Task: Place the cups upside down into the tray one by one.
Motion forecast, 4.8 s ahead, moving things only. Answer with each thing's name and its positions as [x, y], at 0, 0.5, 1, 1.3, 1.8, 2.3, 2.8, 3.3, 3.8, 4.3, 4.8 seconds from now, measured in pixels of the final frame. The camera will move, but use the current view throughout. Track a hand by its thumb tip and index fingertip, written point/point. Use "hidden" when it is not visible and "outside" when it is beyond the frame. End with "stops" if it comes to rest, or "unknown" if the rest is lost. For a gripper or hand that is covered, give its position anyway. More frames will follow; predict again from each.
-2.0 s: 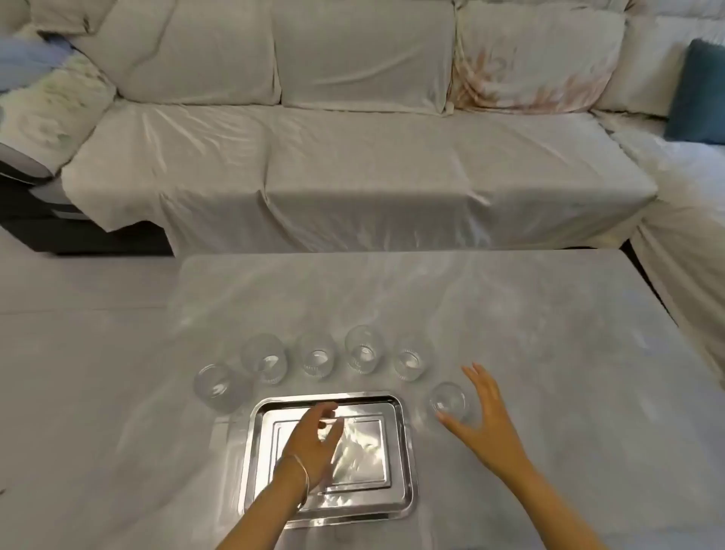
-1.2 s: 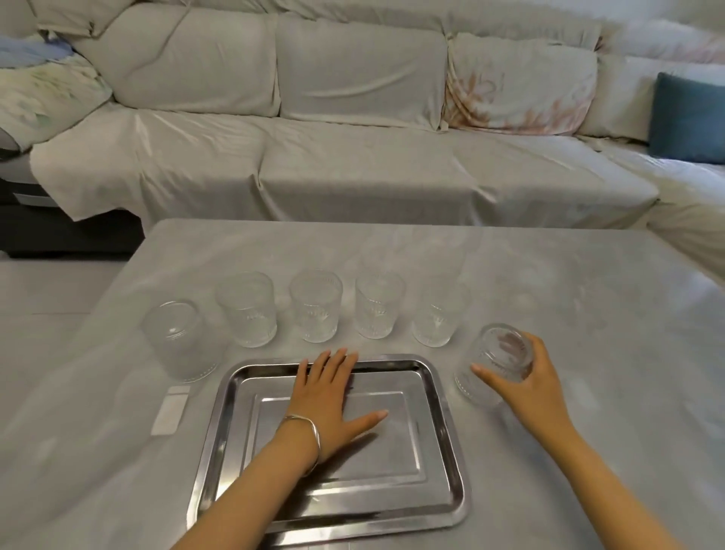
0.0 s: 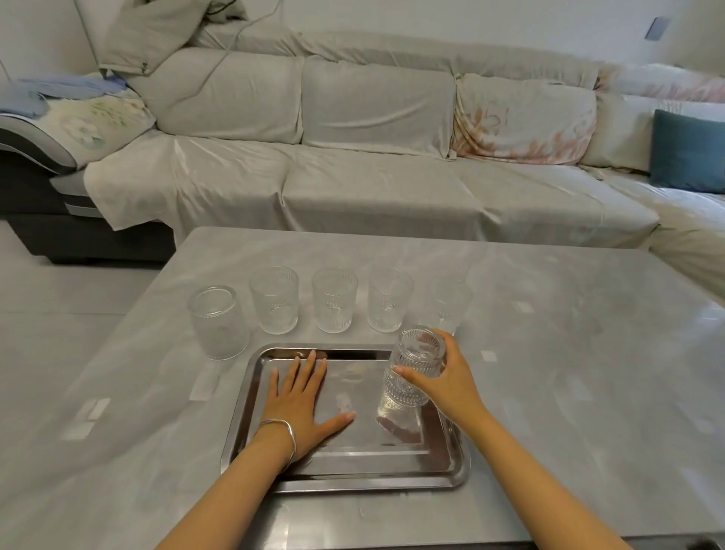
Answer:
clear ribbed glass cup: [219, 322] [219, 322] [220, 321] [212, 314] [301, 314] [354, 362] [362, 363] stops
clear ribbed glass cup: [275, 301] [275, 301] [275, 301] [275, 301] [275, 301] [275, 301] [275, 301] [275, 301] [275, 301] [270, 297] [261, 272]
left hand: [350, 409]/[320, 351] [297, 346]/[284, 307] [238, 320]/[204, 288] [233, 312]/[202, 285] [318, 317]/[298, 272] [376, 367]/[356, 321] [383, 368]/[361, 325] [373, 364]/[352, 320] [282, 295]/[244, 269] [287, 295]/[251, 265] [228, 264]/[233, 256]
right hand: [394, 369]/[419, 328] [380, 332]/[402, 290] [301, 319]/[313, 290] [315, 317]/[323, 289] [407, 325]/[413, 300] [417, 350]/[421, 328] [418, 348]/[421, 328] [417, 346]/[421, 324] [373, 329]/[375, 312] [373, 330]/[375, 320] [316, 292]/[308, 276]

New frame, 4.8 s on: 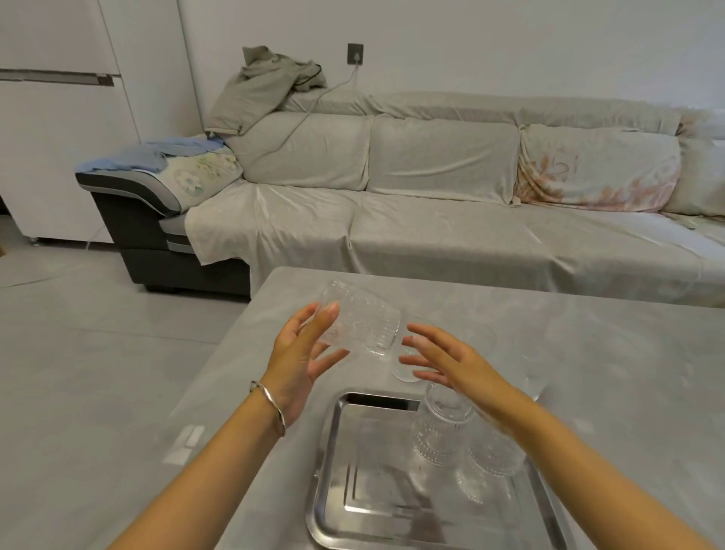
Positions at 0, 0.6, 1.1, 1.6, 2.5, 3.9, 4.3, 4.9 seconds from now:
clear ribbed glass cup: [359, 320] [385, 384] [370, 390] [382, 410] [387, 417] [389, 410] stops
clear ribbed glass cup: [411, 355] [411, 355] [411, 355] [411, 355] [411, 355] [444, 297] [410, 363] [385, 457]
left hand: [336, 311]/[331, 301] [386, 381]/[384, 360] [384, 394]/[373, 359] [400, 422]/[377, 375] [407, 425]/[386, 377] [423, 282]/[414, 284] [397, 404]/[380, 345] [378, 503]/[371, 434]
right hand: [415, 344]/[401, 326] [403, 364]/[397, 323] [460, 378]/[451, 360] [472, 404]/[466, 390] [470, 403]/[464, 389] [474, 316]/[454, 298] [443, 389]/[440, 326] [382, 481]/[391, 401]

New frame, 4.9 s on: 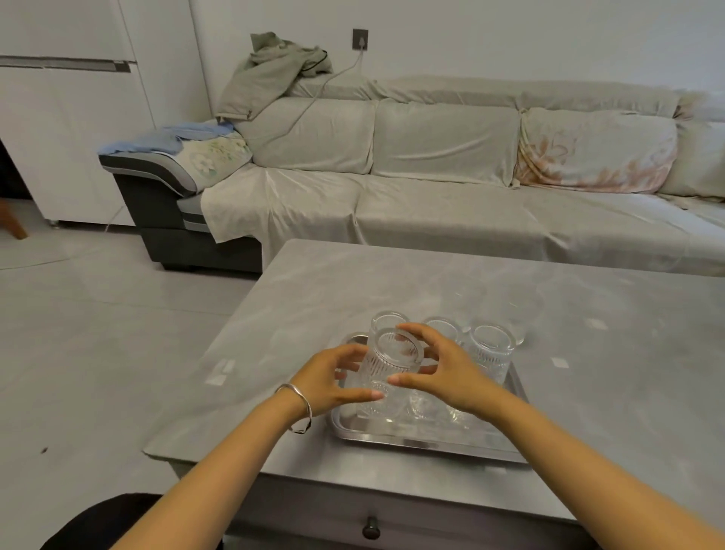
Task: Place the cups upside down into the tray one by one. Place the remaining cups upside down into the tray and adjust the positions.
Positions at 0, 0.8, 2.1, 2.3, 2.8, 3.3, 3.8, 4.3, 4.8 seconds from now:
clear ribbed glass cup: [389, 371] [385, 391] stops
clear ribbed glass cup: [463, 303] [463, 303] [463, 303] [463, 303] [462, 303] [482, 245] [466, 253] [466, 345] [450, 391]
left hand: [383, 396]/[377, 353] [379, 371]/[379, 348] [424, 275]/[419, 263] [464, 276]/[451, 255] [485, 301]/[460, 273] [483, 226]/[460, 225] [439, 251]/[427, 243] [402, 355]/[392, 322] [403, 363]/[395, 327]
right hand: [387, 376]/[394, 323] [383, 393]/[392, 340] [495, 294]/[495, 271] [517, 291]/[518, 270] [509, 305]/[522, 281] [515, 250]/[507, 235] [503, 250]/[482, 241] [483, 339]/[472, 293] [443, 390]/[449, 337]

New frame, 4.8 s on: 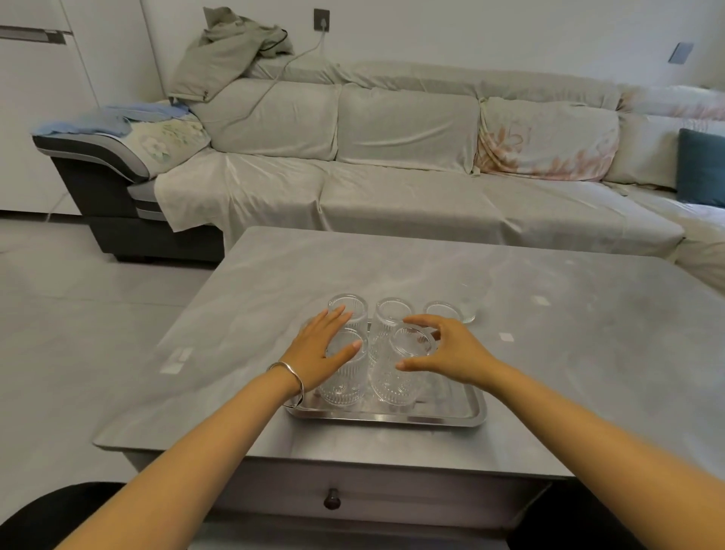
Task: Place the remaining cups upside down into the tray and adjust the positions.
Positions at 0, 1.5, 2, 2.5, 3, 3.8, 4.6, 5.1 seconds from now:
clear ribbed glass cup: [466, 302] [466, 302] [466, 296] [461, 255] [424, 226] [459, 299] [465, 368] [451, 374]
left hand: [357, 342]/[351, 308] [388, 279]/[368, 248] [412, 280]/[398, 263] [420, 253]/[409, 245] [410, 208]/[413, 220] [439, 251]/[438, 248] [397, 343]/[392, 312] [397, 344]/[393, 311]
right hand: [393, 364]/[401, 315] [455, 284]/[463, 263] [454, 284]/[473, 260] [459, 244]/[479, 222] [451, 225]/[451, 198] [456, 307]/[451, 276] [445, 381]/[462, 340] [432, 384]/[456, 345]

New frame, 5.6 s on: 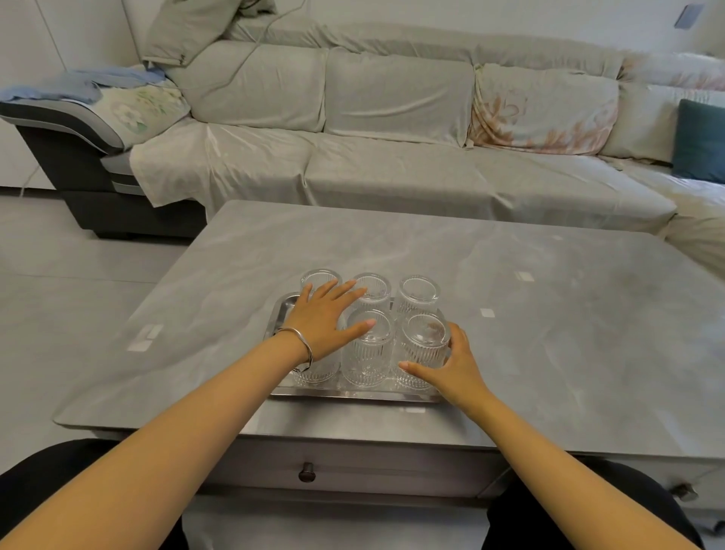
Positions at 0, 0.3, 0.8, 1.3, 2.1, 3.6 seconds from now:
left hand: [373, 319]/[365, 282] [339, 334]/[298, 265] [331, 367]/[300, 287] [330, 368]/[304, 287] [325, 367]/[304, 286] [350, 308]/[337, 273]
right hand: [399, 364]/[430, 316] [406, 356]/[445, 291] [410, 377]/[436, 294] [404, 380]/[434, 299] [395, 375]/[431, 296] [387, 309]/[395, 281]

